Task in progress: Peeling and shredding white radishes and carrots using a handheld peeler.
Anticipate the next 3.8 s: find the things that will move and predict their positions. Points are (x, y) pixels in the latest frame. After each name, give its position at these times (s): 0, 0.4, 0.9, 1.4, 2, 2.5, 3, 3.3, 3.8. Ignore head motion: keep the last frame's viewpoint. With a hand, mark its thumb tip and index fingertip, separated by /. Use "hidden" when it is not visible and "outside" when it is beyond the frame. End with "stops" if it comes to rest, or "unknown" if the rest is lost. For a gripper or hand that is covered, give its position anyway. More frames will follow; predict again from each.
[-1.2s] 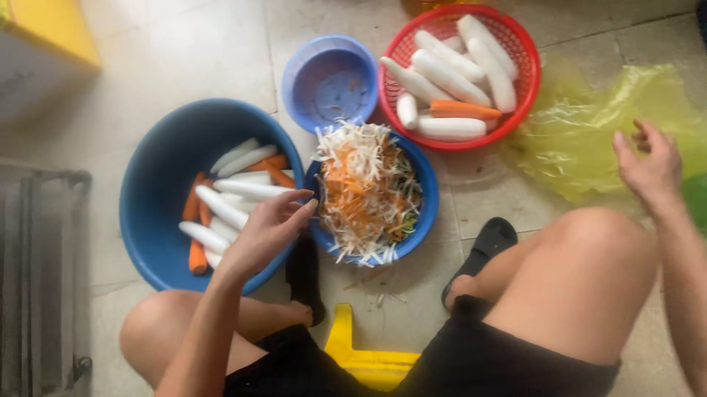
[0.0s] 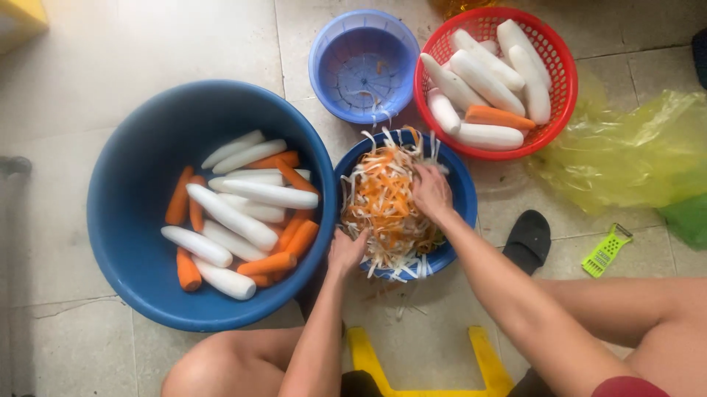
light blue plastic colander: (363, 67) (363, 67) (363, 67) (363, 67) (363, 67) (363, 58) (369, 30) (406, 70) (476, 169)
pile of radish and carrot peelings: (389, 205) (399, 210) (399, 218) (393, 218) (401, 215) stops
left hand: (370, 232)/(336, 225) (377, 221)/(339, 209) (380, 172)/(374, 138) (365, 181)/(358, 179) (363, 151)/(341, 132) (350, 157)/(330, 132) (344, 139)/(316, 130) (346, 128)/(311, 109) (372, 221)/(376, 168)
right hand: (415, 177)/(414, 166) (439, 212)/(439, 200) (397, 148)/(399, 131) (405, 186)/(395, 187) (402, 158)/(406, 157) (393, 88)/(407, 101) (414, 80)/(416, 85) (472, 138)/(477, 121) (398, 202)/(408, 174)

